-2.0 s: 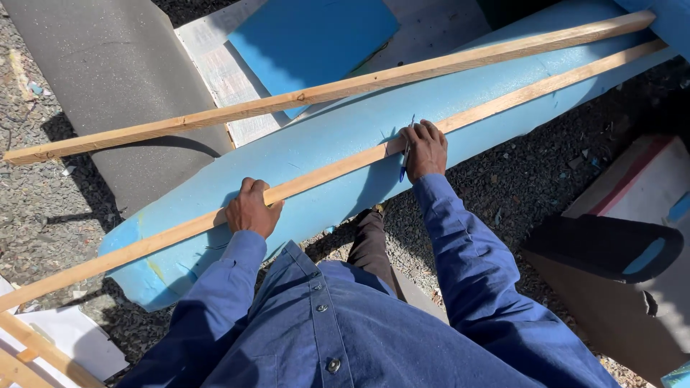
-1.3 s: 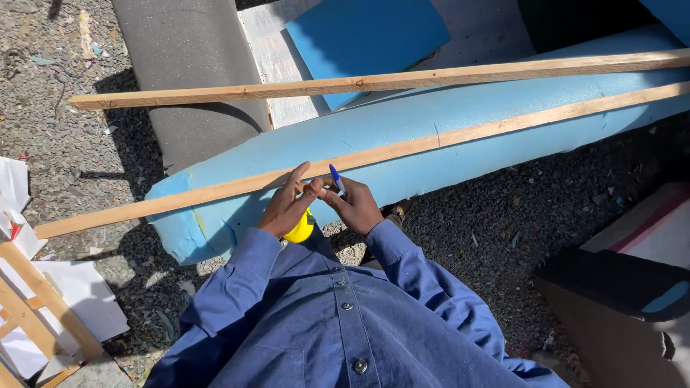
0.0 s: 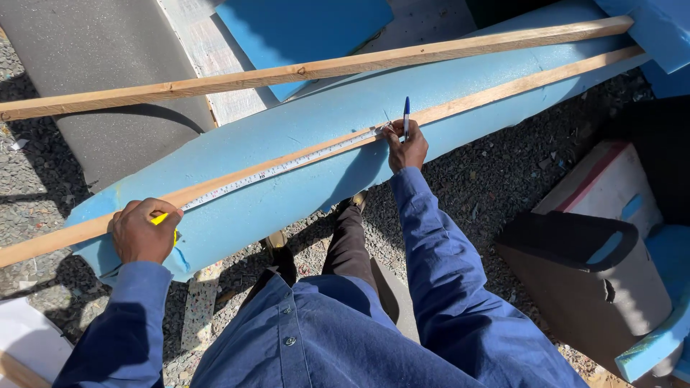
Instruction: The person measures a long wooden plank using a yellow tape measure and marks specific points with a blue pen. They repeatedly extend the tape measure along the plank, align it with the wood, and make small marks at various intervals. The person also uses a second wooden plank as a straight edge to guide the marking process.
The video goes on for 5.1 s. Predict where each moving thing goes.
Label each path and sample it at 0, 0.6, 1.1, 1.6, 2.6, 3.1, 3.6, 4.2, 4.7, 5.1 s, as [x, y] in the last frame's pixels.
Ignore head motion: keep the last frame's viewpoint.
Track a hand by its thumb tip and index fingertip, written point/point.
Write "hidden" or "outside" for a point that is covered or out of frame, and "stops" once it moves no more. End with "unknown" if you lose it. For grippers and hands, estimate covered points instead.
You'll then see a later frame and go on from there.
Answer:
yellow tape measure: [164, 226] [161, 215] [166, 214] [162, 215] [163, 215] [163, 212] [165, 210] [168, 204] stops
blue pen: [406, 117] [409, 124] [409, 123] [409, 111] [384, 101] [386, 101] [388, 101] [300, 132] [268, 141] [270, 147]
left hand: [180, 213]/[173, 215] [175, 199]/[169, 204] [179, 198]/[171, 201] [175, 198]/[169, 202] [177, 196]/[172, 199] [176, 194]/[171, 193] stops
right hand: [386, 127]/[392, 128] [385, 138]/[395, 128] [391, 135]/[396, 127] [399, 121]/[399, 113] [391, 108]/[387, 116] [394, 111]/[389, 118] [392, 113]/[391, 112] [298, 145]/[296, 134] [277, 153]/[278, 153] [274, 151]/[275, 153]

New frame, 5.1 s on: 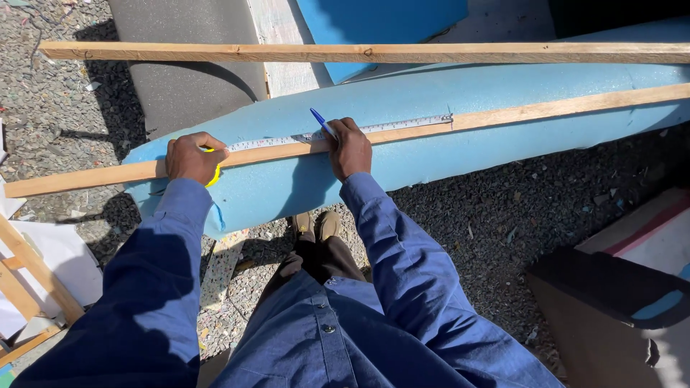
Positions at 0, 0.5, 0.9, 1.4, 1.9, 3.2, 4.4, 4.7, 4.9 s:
yellow tape measure: [210, 163] [211, 158] [207, 158] [142, 165] [144, 164] [151, 169] [66, 179] [75, 171] [68, 175]
blue pen: [323, 124] [323, 118] [339, 116] [350, 118] [276, 131] [234, 139] [265, 133] [268, 129] [263, 131]
left hand: [220, 152]/[222, 148] [222, 147]/[225, 145] [217, 153]/[217, 148] [159, 163]/[153, 162] [157, 164]/[153, 164] [165, 162]/[162, 160] [81, 174]/[78, 168] [86, 169]/[85, 167] [79, 171]/[78, 169]
right hand: [326, 129]/[326, 131] [329, 127]/[331, 127] [342, 129]/[340, 130] [346, 133]/[341, 134] [275, 140]/[274, 135] [247, 146]/[243, 140] [263, 138]/[271, 139] [266, 136]/[272, 137] [262, 136]/[267, 139]

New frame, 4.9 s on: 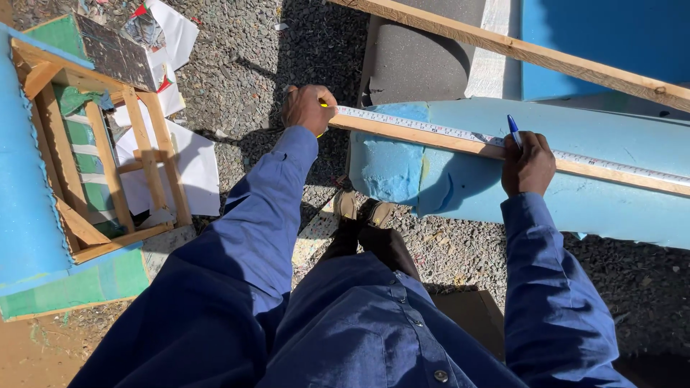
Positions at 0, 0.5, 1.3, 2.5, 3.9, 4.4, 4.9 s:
yellow tape measure: [322, 110] [311, 117] [318, 117] [333, 106] [325, 109] [325, 109] [296, 113]
blue pen: [514, 133] [506, 128] [507, 133] [450, 135] [383, 132] [397, 134] [385, 136]
left hand: [331, 110]/[333, 108] [325, 102]/[329, 98] [331, 112]/[331, 108] [341, 106]/[343, 107] [334, 111]/[335, 108] [332, 112]/[333, 111] [305, 111]/[307, 107]
right hand: [511, 137]/[512, 141] [505, 133]/[505, 136] [508, 140]/[508, 138] [445, 116]/[428, 127] [381, 123]/[380, 117] [393, 127]/[389, 120] [381, 125]/[380, 120]

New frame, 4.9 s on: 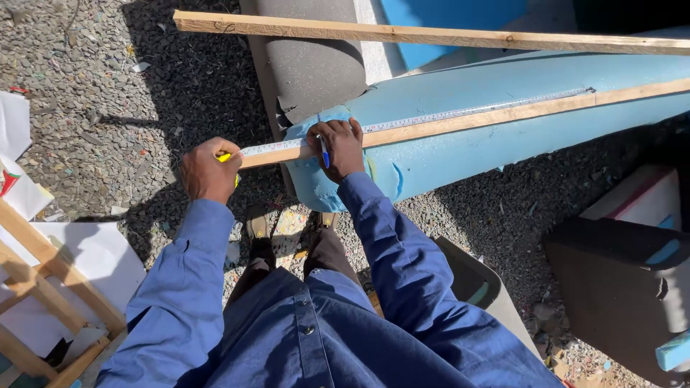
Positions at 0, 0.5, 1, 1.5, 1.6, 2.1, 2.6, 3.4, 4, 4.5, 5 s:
yellow tape measure: [226, 162] [219, 166] [208, 162] [214, 162] [215, 163] [213, 165] [227, 161] [241, 140] [246, 138] [241, 140] [234, 140]
blue pen: [323, 150] [396, 130] [464, 112] [456, 115] [455, 117] [454, 115] [433, 113] [313, 139] [300, 140] [305, 148] [306, 148]
left hand: [235, 156]/[235, 152] [231, 152]/[227, 149] [229, 151]/[218, 148] [229, 147]/[221, 144] [229, 147]/[222, 144] [228, 149]/[221, 144] [237, 151]/[236, 148] [248, 140]/[249, 142] [252, 138]/[251, 141] [249, 140]/[250, 139] [241, 141]/[245, 139]
right hand: [316, 141]/[312, 136] [391, 117]/[390, 117] [464, 100]/[454, 107] [458, 105]/[448, 110] [458, 105]/[448, 111] [456, 106]/[445, 110] [420, 106]/[419, 101] [281, 136]/[278, 143] [280, 128]/[278, 118] [285, 133]/[286, 131] [286, 133]/[287, 131]

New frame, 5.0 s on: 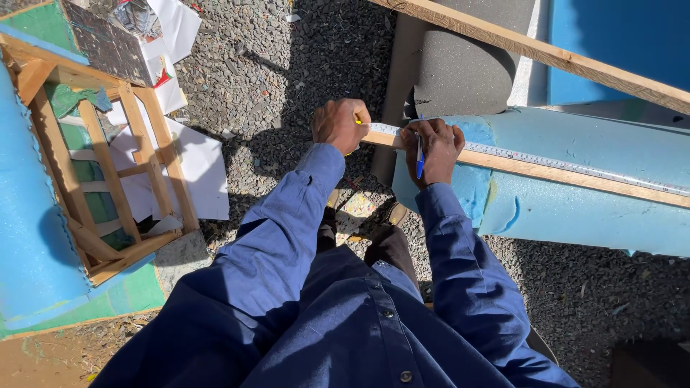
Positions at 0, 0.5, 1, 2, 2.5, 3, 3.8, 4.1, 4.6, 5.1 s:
yellow tape measure: [357, 122] [361, 119] [361, 119] [364, 121] [367, 122] [362, 120] [364, 122] [364, 121] [358, 121] [345, 134]
blue pen: [419, 154] [442, 140] [432, 150] [422, 134] [424, 135] [425, 135] [428, 136] [428, 136] [453, 137] [524, 172]
right hand: [407, 133]/[409, 131] [410, 110]/[403, 108] [399, 129]/[397, 124] [388, 127]/[388, 137] [389, 128]/[387, 136] [390, 126]/[389, 134] [391, 127]/[390, 132] [392, 128]/[390, 130] [439, 119]/[442, 101] [512, 149]/[510, 151]

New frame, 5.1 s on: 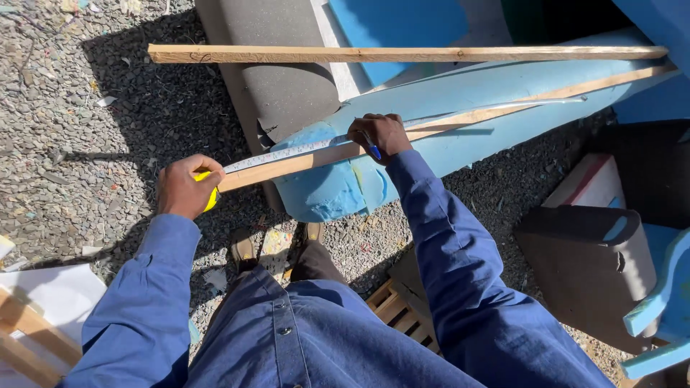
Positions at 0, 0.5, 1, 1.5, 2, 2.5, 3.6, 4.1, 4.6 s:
yellow tape measure: [206, 190] [193, 207] [191, 233] [190, 235] [171, 241] [174, 242] [201, 199] [202, 196] [218, 174]
blue pen: [372, 147] [370, 152] [399, 172] [452, 150] [450, 143] [460, 131] [442, 130] [442, 135] [407, 147]
left hand: [216, 177]/[220, 171] [215, 187]/[214, 187] [213, 217]/[220, 217] [221, 216]/[221, 218] [205, 221]/[203, 227] [206, 225]/[200, 232] [214, 184]/[213, 185] [213, 184]/[211, 181] [224, 172]/[226, 179]
right hand: [353, 134]/[353, 136] [361, 140]/[360, 139] [415, 157]/[416, 162] [460, 137]/[478, 144] [450, 142]/[464, 139] [463, 125]/[489, 126] [441, 126]/[449, 120] [441, 125]/[448, 125] [397, 122]/[384, 124]

